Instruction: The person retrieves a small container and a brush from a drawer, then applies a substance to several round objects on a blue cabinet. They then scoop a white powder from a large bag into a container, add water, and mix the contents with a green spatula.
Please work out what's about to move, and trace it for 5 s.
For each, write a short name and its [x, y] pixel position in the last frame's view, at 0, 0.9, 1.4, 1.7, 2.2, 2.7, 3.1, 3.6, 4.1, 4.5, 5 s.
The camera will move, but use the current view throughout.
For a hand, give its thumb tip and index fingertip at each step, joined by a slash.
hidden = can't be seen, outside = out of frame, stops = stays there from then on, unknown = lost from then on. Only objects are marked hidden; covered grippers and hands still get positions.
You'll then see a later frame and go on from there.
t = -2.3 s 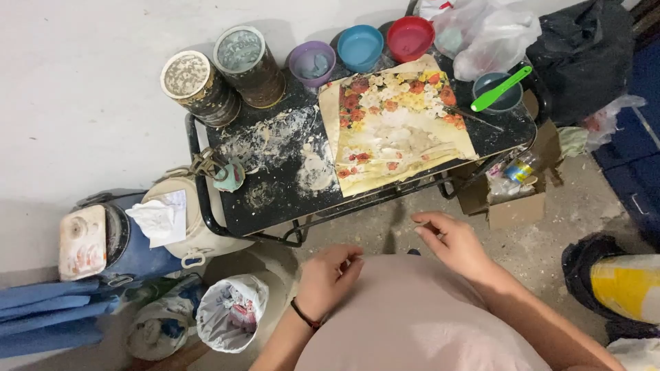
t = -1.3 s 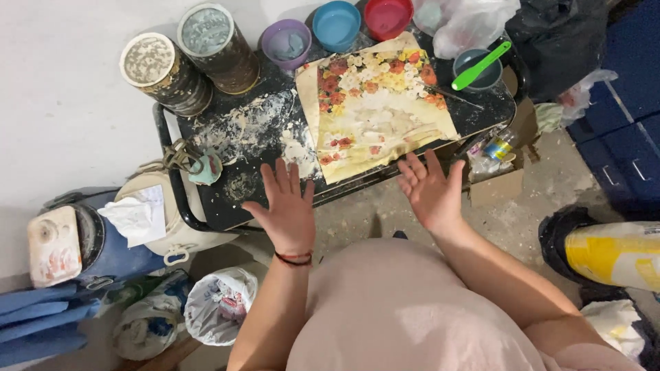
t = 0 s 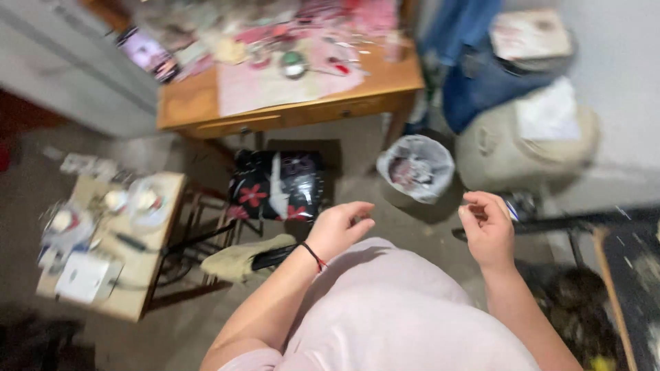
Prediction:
small translucent bottle of orange liquid: hidden hidden hidden [316, 11] [572, 340] outside outside outside outside outside outside
left hand: [371, 225]/[372, 209] [261, 183]/[258, 180] [264, 183]/[261, 178] [280, 192]/[281, 184] [411, 237]/[420, 233] outside outside outside outside outside outside

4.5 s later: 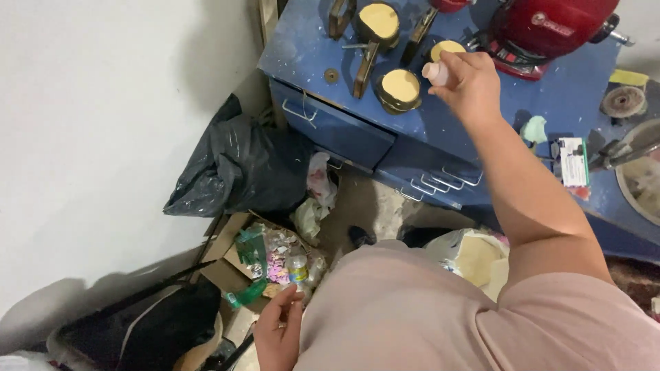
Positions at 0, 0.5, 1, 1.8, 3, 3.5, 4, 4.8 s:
small translucent bottle of orange liquid: [437, 73] [430, 65] [428, 62] [437, 50] [488, 24] [500, 14] outside outside
left hand: [296, 302]/[293, 286] [301, 291]/[297, 275] [298, 288]/[297, 274] [299, 290]/[296, 274] [309, 281]/[306, 266] [309, 279]/[307, 264] [305, 278]/[300, 262] [302, 278]/[298, 262]
right hand: [431, 90]/[443, 54] [429, 82]/[434, 49] [428, 77]/[432, 43] [431, 70]/[441, 34] [486, 40]/[495, 2] [485, 33]/[498, 6] outside outside

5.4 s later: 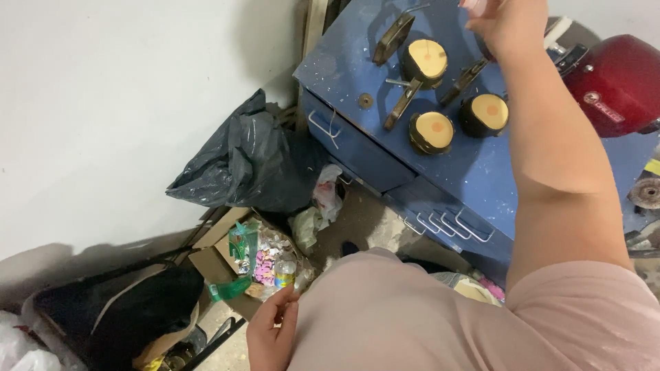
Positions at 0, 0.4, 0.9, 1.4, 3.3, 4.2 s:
small translucent bottle of orange liquid: [475, 5] [480, 9] outside outside hidden hidden
left hand: [293, 305]/[291, 287] [297, 319]/[296, 302] outside outside outside outside
right hand: [469, 22]/[479, 18] outside/[482, 9] outside outside outside outside

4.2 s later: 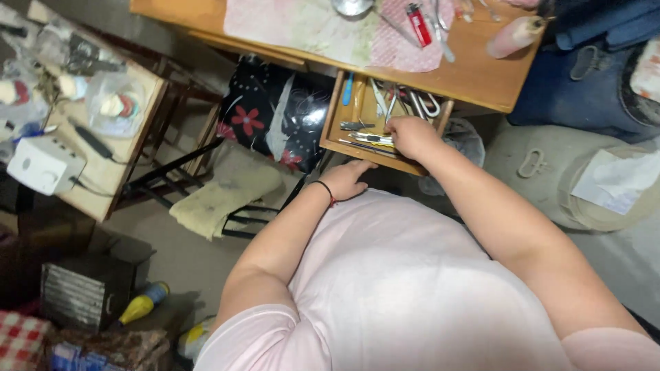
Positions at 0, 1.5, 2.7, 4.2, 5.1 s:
thin blue-handled brush: hidden hidden [537, 356] outside outside
wooden desk drawer: [379, 134] [378, 142] [395, 96] hidden hidden
left hand: [366, 184]/[374, 166] [366, 193]/[372, 179] [396, 142]/[397, 108] outside outside
right hand: [394, 132]/[390, 129] [356, 158]/[354, 161] [537, 335]/[539, 327] outside outside

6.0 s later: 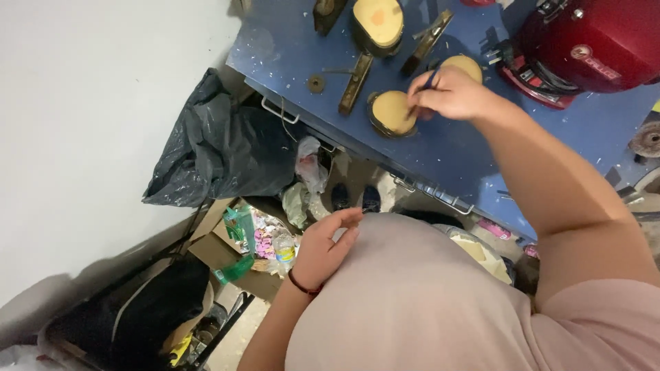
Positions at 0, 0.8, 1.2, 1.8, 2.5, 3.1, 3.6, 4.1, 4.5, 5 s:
thin blue-handled brush: [427, 85] [424, 82] [514, 61] [521, 53] [517, 49] [510, 45] [520, 44] outside outside outside
left hand: [355, 230]/[361, 210] [344, 222]/[351, 203] [345, 219]/[352, 201] [346, 218]/[353, 200] [345, 216]/[352, 197] [345, 216]/[351, 197] [344, 216]/[351, 196] [320, 223]/[325, 204] [314, 221]/[317, 199] [315, 219]/[318, 198]
right hand: [422, 90]/[410, 99] [408, 95]/[401, 104] [501, 64]/[489, 69] [506, 56]/[494, 59] [508, 55]/[493, 62] [499, 54]/[484, 63] [512, 41]/[498, 51] outside outside outside

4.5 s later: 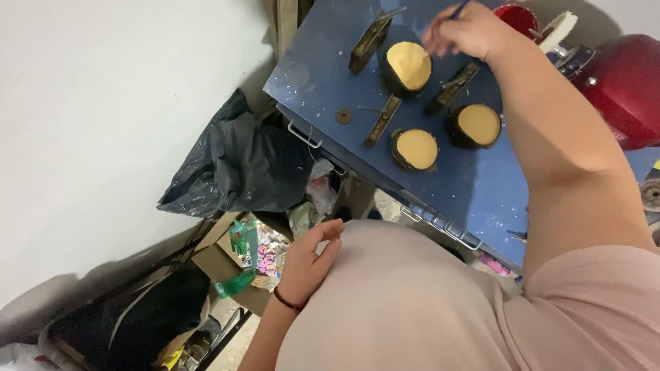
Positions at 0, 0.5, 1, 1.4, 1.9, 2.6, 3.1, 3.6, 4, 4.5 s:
thin blue-handled brush: [445, 23] [437, 21] [430, 51] [443, 35] [449, 25] [428, 43] [445, 39] [291, 278] outside outside
left hand: [337, 242]/[341, 221] [338, 240]/[342, 220] [337, 241]/[341, 220] [338, 243]/[342, 223] [338, 246]/[342, 224] [350, 264]/[351, 242] [355, 316]/[355, 292] outside outside outside
right hand: [442, 33]/[429, 45] [433, 33]/[423, 44] [430, 47]/[423, 60] [438, 33]/[428, 46] [448, 31]/[434, 39] [427, 48]/[424, 58] [437, 47]/[436, 49] [298, 228]/[296, 230] outside outside

